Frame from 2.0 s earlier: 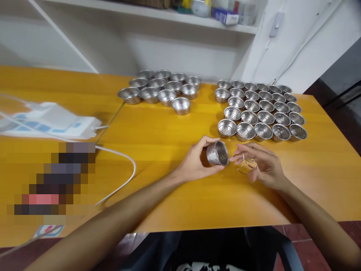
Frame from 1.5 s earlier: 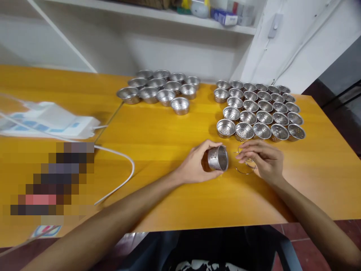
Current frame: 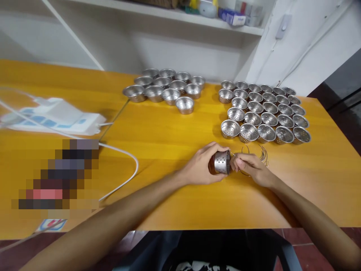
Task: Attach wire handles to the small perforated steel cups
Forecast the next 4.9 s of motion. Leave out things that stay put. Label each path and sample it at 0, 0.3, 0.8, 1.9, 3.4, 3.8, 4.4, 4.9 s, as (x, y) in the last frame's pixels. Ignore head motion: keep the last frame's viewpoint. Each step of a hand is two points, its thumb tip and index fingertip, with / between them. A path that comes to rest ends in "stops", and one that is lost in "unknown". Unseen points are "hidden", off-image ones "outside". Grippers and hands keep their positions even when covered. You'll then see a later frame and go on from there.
small perforated steel cup: (222, 162) (223, 163) (224, 163) (223, 163) (220, 106) stops
small perforated steel cup: (185, 105) (185, 105) (185, 105) (185, 105) (185, 105) (186, 103) (190, 120) (218, 146)
left hand: (225, 176)/(227, 153) (226, 175)/(230, 154) (227, 176)/(229, 156) (226, 176)/(229, 156) (220, 112)/(213, 99) (203, 114)/(201, 99) (197, 127)/(184, 123) (221, 161)/(209, 135)
right hand: (235, 161)/(237, 172) (233, 161)/(244, 174) (230, 163)/(239, 177) (231, 161)/(234, 170) (240, 154)/(238, 158) (240, 170)/(238, 163) (245, 173)/(242, 179) (247, 165)/(246, 167)

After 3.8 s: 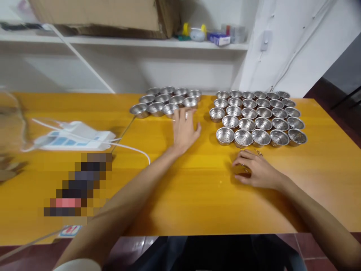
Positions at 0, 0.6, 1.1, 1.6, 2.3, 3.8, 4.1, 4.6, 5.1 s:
small perforated steel cup: (184, 115) (188, 130) (210, 153) (209, 155) (219, 167) (217, 170) (217, 175) (218, 171) (214, 163)
curved wire handle: hidden hidden (235, 156) (233, 156) (233, 155) (227, 173) (227, 172) (228, 165) (227, 161)
left hand: (200, 124)/(197, 111) (194, 137)/(183, 134) (214, 167)/(202, 143) (209, 168)/(201, 146) (220, 182)/(220, 154) (219, 166)/(221, 166) (220, 168)/(221, 173) (221, 161)/(215, 173) (216, 151)/(217, 164)
right hand: (237, 175)/(235, 168) (242, 177)/(239, 184) (239, 170)/(238, 172) (240, 158)/(242, 159) (236, 163)/(234, 163) (224, 182)/(229, 175) (227, 177)/(230, 182) (232, 168)/(231, 184) (240, 159)/(236, 169)

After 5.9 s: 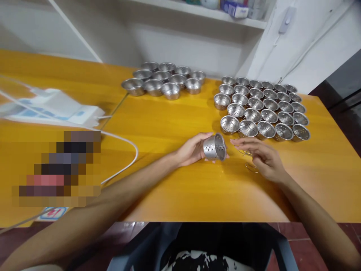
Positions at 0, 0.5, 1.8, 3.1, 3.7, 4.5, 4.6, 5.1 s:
small perforated steel cup: (214, 148) (209, 143) (222, 161) (222, 161) (222, 163) (223, 163) (223, 166) (204, 126)
left hand: (214, 133)/(222, 147) (208, 129)/(217, 142) (225, 144)/(222, 162) (226, 149)/(220, 160) (226, 151)/(226, 153) (228, 151)/(223, 157) (230, 154)/(224, 160) (203, 135)/(204, 115)
right hand: (250, 154)/(236, 150) (240, 159)/(234, 158) (237, 157)/(245, 170) (230, 167)/(236, 178) (231, 166)/(241, 177) (233, 161)/(232, 156) (232, 161)/(234, 155) (236, 152)/(238, 154)

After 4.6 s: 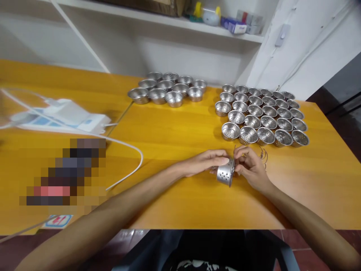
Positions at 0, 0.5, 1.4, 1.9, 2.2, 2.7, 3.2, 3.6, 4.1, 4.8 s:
small perforated steel cup: (226, 172) (209, 132) (218, 120) stops
small perforated steel cup: (195, 93) (195, 93) (195, 93) (195, 93) (195, 93) (187, 107) (178, 122) (168, 124) stops
small perforated steel cup: (199, 84) (199, 84) (199, 84) (199, 84) (199, 84) (191, 95) (182, 108) (179, 111) stops
left hand: (232, 160)/(227, 166) (206, 142)/(207, 122) (215, 129)/(209, 110) (178, 114)/(176, 103) (183, 104)/(184, 97) (204, 101)/(204, 96) (177, 117)/(182, 115) (210, 134)/(209, 117) (209, 132)/(210, 125) (220, 138)/(218, 135)
right hand: (235, 166)/(236, 161) (238, 157)/(239, 159) (232, 172)/(230, 175) (241, 164)/(237, 161) (240, 164)/(237, 164) (242, 161)/(236, 162) (237, 164)/(233, 163) (236, 159)/(229, 151) (243, 158)/(241, 158) (249, 162)/(245, 157)

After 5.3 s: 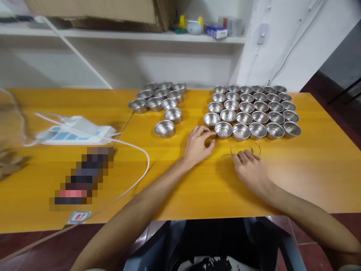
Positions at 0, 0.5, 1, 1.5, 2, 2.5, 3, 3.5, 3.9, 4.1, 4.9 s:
small perforated steel cup: (165, 129) (165, 129) (159, 129) (217, 140) (220, 146) (220, 148) (222, 154) (219, 153) (221, 155) (224, 159) (224, 158)
curved wire handle: (227, 156) (227, 156) (230, 154) (235, 150) (239, 145) (238, 144) (239, 148) (236, 149) (237, 149) (232, 147) (232, 147)
left hand: (213, 140)/(217, 135) (207, 140)/(213, 136) (181, 134)/(176, 122) (221, 147)/(214, 143) (226, 164)/(213, 139) (225, 165)/(213, 138) (224, 168)/(219, 140) (223, 161)/(221, 142) (229, 168)/(224, 144) (230, 171)/(227, 147) (229, 168)/(228, 145)
right hand: (241, 161)/(235, 161) (240, 160)/(230, 154) (239, 155)/(232, 149) (247, 145)/(241, 141) (246, 140)/(243, 149) (240, 145)/(239, 145) (241, 145)/(240, 149) (240, 147)/(238, 148) (241, 147)/(238, 147) (237, 152)/(234, 152) (236, 152)/(233, 154)

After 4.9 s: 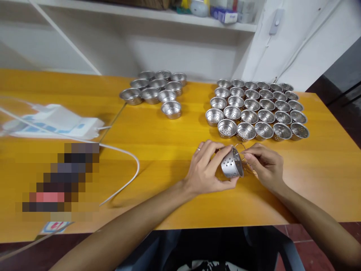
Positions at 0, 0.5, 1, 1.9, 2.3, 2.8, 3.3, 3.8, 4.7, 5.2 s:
small perforated steel cup: (232, 163) (233, 164) (233, 162) (229, 167) (227, 163) (229, 165) (231, 164) (231, 164) (228, 170) (203, 132)
left hand: (235, 173)/(236, 147) (237, 175)/(237, 148) (236, 179)/(238, 153) (230, 150)/(227, 164) (227, 146)/(228, 165) (230, 148)/(229, 165) (231, 147)/(229, 163) (229, 148)/(228, 166) (222, 178)/(234, 149) (205, 143)/(198, 114)
right hand: (244, 155)/(241, 158) (244, 156)/(241, 159) (246, 155)/(243, 152) (246, 165)/(246, 174) (243, 164)/(248, 177) (238, 165)/(248, 176) (236, 164)/(250, 174) (236, 164)/(248, 176) (238, 162)/(242, 157) (239, 156)/(238, 160)

